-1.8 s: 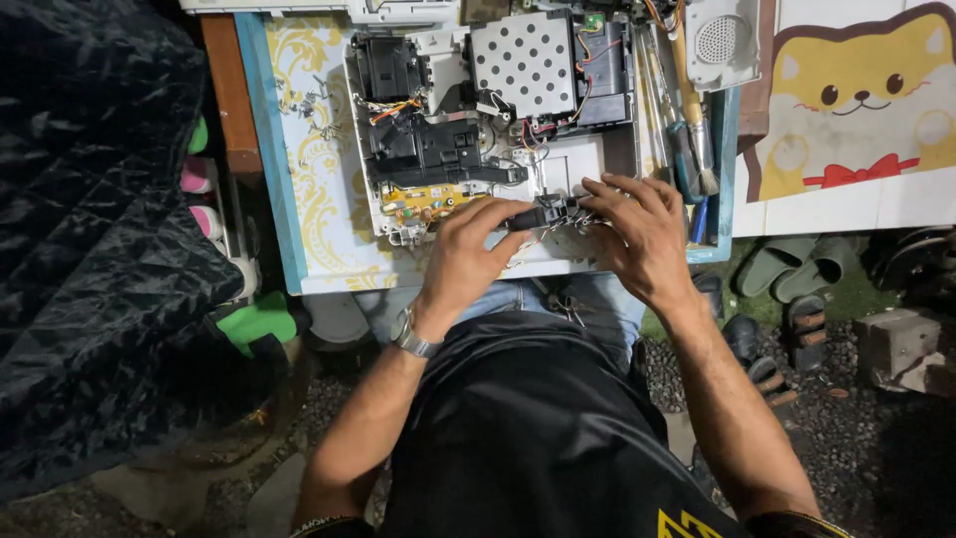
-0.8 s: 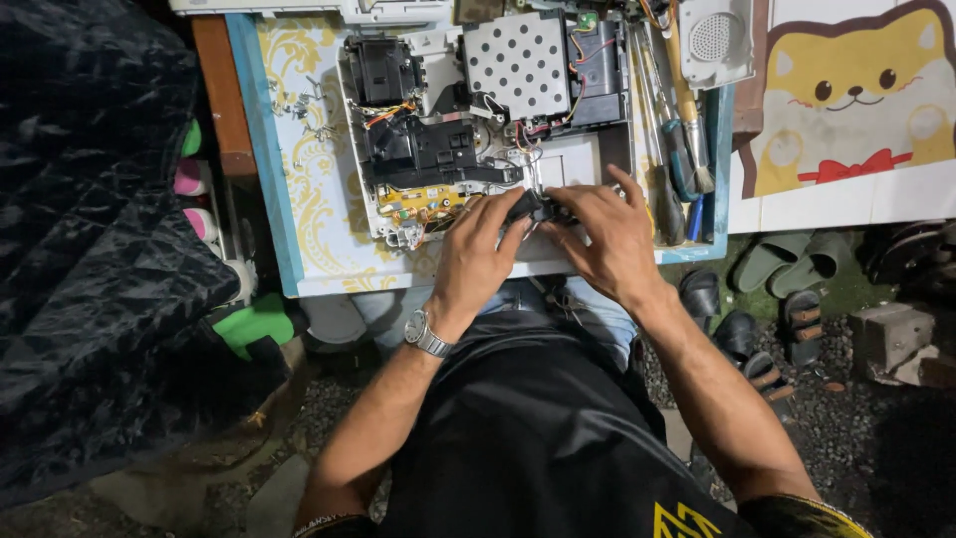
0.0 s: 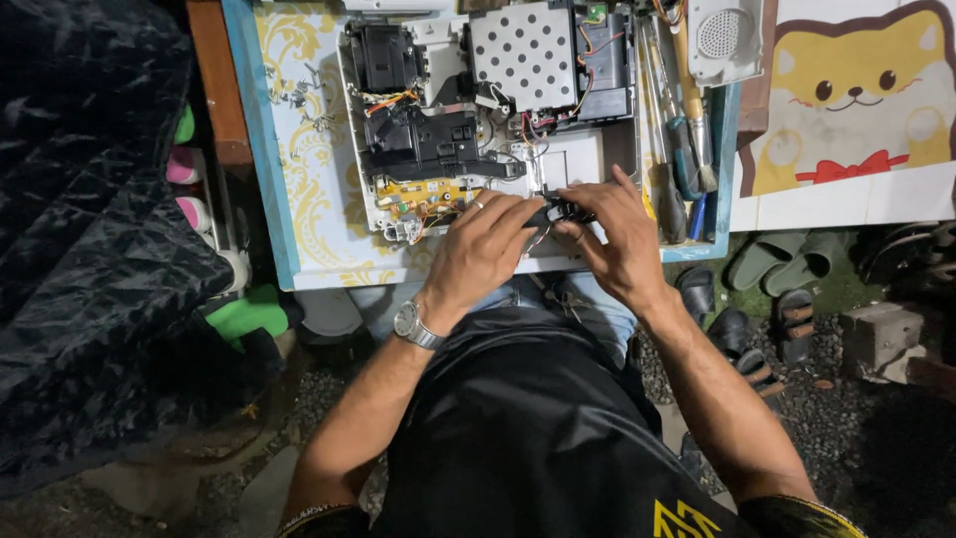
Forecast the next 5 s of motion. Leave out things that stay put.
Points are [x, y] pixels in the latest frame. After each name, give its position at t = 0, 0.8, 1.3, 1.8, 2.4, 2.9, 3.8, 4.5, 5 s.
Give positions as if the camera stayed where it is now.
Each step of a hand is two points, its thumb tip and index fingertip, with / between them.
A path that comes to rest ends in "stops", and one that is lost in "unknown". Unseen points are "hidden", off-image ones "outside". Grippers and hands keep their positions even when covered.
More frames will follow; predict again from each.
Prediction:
small black blower fan with wires: [536, 217] hidden hidden hidden hidden hidden [528, 208] [540, 206] [500, 189]
black plastic fan housing: [571, 211] [554, 209] [542, 212] [542, 216] [541, 213] [547, 213] [572, 203] stops
left hand: [535, 226]/[542, 205] [502, 232]/[492, 200] [490, 215]/[497, 214] [493, 212]/[510, 208] [501, 211]/[512, 200] [497, 219]/[510, 208] [530, 221]/[517, 199] [537, 217]/[539, 193] [482, 203]/[489, 171]
right hand: [555, 226]/[560, 192] [552, 226]/[557, 191] [541, 228]/[536, 204] [548, 231]/[540, 210] [545, 228]/[534, 205] [542, 225]/[534, 204] [580, 229]/[570, 190] [587, 216]/[584, 200] [594, 222]/[585, 208]

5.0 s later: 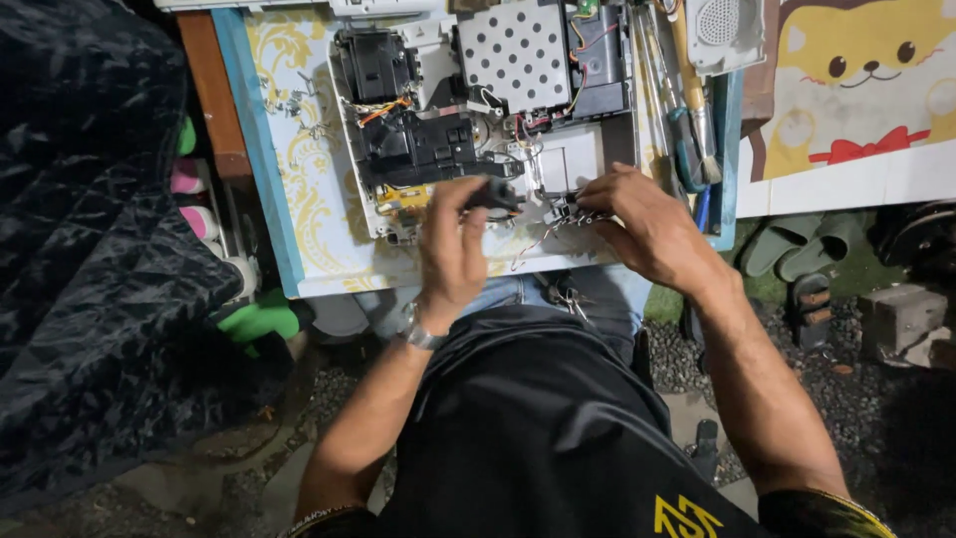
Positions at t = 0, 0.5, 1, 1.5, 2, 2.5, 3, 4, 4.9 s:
small black blower fan with wires: [494, 194] [471, 198] [456, 191] [486, 198] [485, 196] [500, 205] [523, 206] [535, 206] [526, 214]
left hand: [477, 209]/[483, 177] [436, 203]/[442, 171] [429, 191]/[435, 161] [493, 215]/[483, 179] [484, 207]/[479, 175] [498, 221]/[495, 187] [515, 223]/[516, 194] [528, 218]/[535, 192] [520, 222]/[525, 197]
right hand: [591, 223]/[582, 209] [560, 234]/[559, 202] [497, 226]/[501, 222] [534, 280]/[525, 265] [548, 235]/[544, 263] [524, 231]/[519, 246] [548, 242]/[545, 253] [581, 217]/[581, 224] [578, 217]/[568, 192]

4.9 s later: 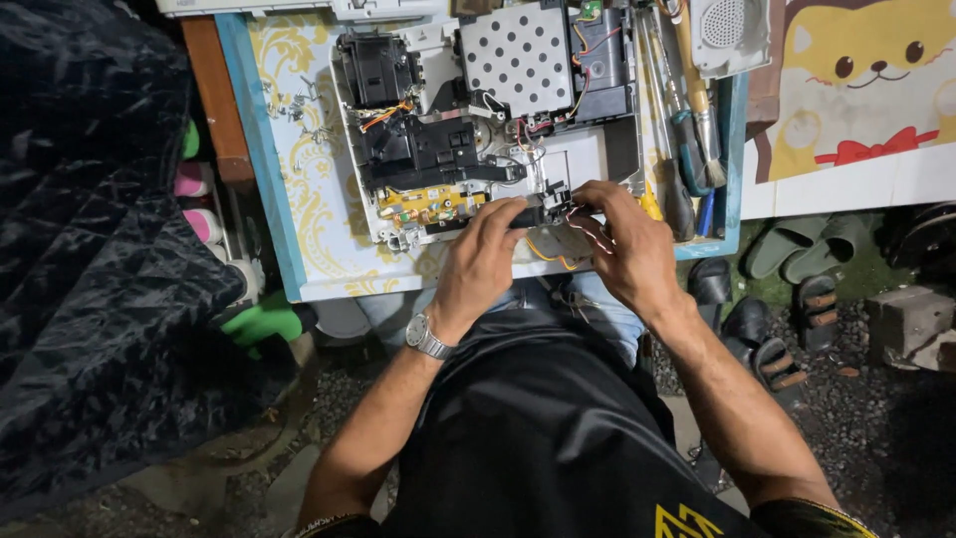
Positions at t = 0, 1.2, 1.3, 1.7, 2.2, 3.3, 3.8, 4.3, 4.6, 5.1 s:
small black blower fan with wires: [527, 218] [542, 214] [541, 214] [538, 213] [536, 213] [538, 211] [536, 214] [537, 212] [537, 212] [546, 214]
right hand: [580, 221]/[570, 196] [582, 216]/[580, 196] [578, 217]/[578, 197] [574, 216]/[572, 193] [582, 220]/[573, 198] [577, 220]/[559, 204] [582, 231]/[561, 201] [590, 218]/[579, 209] [608, 228]/[614, 200] [545, 250]/[545, 240]

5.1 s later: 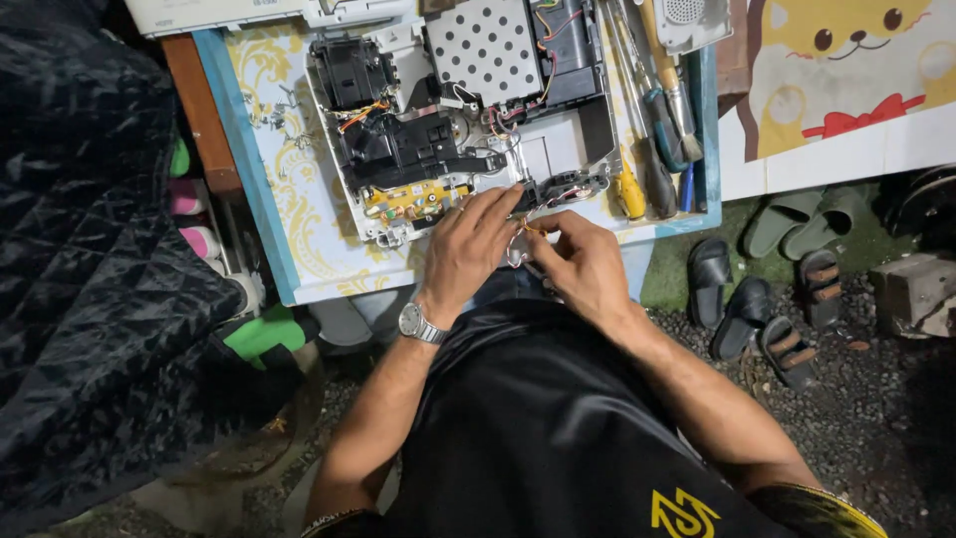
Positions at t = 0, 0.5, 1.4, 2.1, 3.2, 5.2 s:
yellow-handled screwdriver: [629, 187] [629, 187] [811, 181] [618, 220] [653, 194] hidden
left hand: [516, 219]/[522, 188] [520, 210]/[517, 196] [572, 221]/[557, 166] [567, 201]/[561, 179] [588, 192]/[591, 170] [282, 136]/[283, 149]
right hand: [529, 235]/[528, 225] [628, 204]/[651, 185] [837, 190]/[854, 173] [594, 210]/[598, 187] [616, 183]/[624, 171] unknown

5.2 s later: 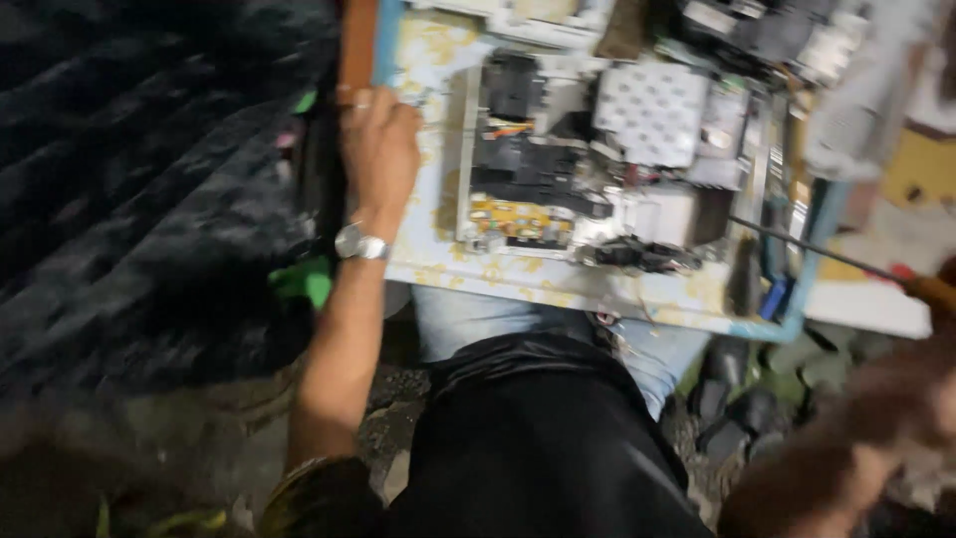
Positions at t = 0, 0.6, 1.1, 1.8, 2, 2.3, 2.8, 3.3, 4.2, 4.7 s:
yellow-handled screwdriver: hidden outside outside outside outside [918, 337] [898, 324] [876, 324] [839, 324] [800, 302]
left hand: [416, 114]/[412, 126] [658, 247]/[660, 227] [677, 266]/[689, 251] [714, 288]/[724, 271] [729, 283]/[761, 279] [674, 259]/[748, 274] [678, 256]/[740, 273] [682, 257]/[734, 273] [688, 259]/[731, 265] [681, 276]/[672, 276]

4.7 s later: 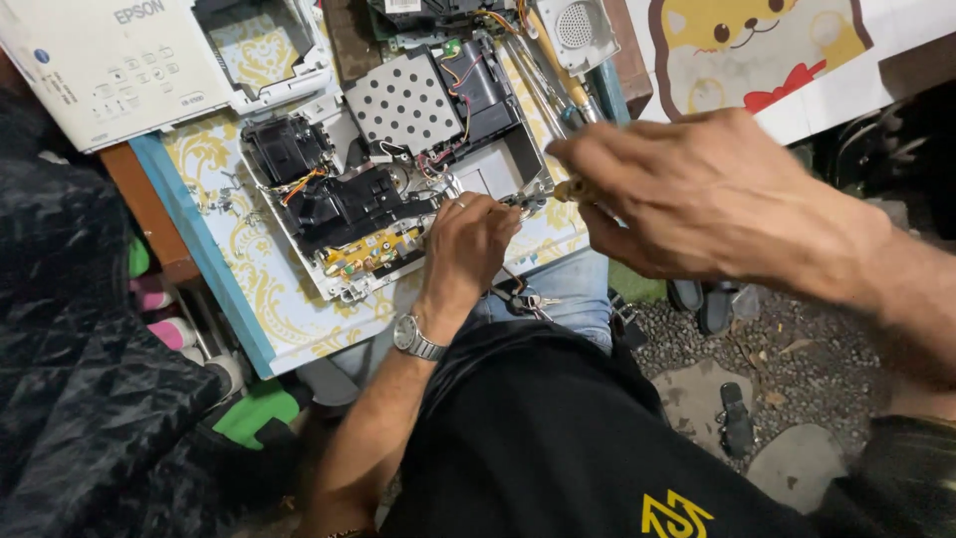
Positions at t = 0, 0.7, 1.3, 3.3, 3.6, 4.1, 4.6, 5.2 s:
yellow-handled screwdriver: [569, 191] [580, 189] [555, 187] [697, 141] [675, 167] [669, 204] [664, 231] [677, 219]
left hand: [517, 218]/[512, 222] [521, 224]/[522, 218] [520, 225]/[519, 216] [203, 244]/[216, 248] [211, 243]/[219, 253] [305, 236]/[301, 229] [437, 242]/[440, 230] [441, 236]/[451, 228]
right hand: [581, 214]/[603, 163] [579, 213]/[629, 172] [585, 227]/[602, 203] [733, 169]/[711, 184] [689, 179]/[682, 163] [682, 199]/[748, 183] [674, 228]/[740, 206] [691, 220]/[762, 194]

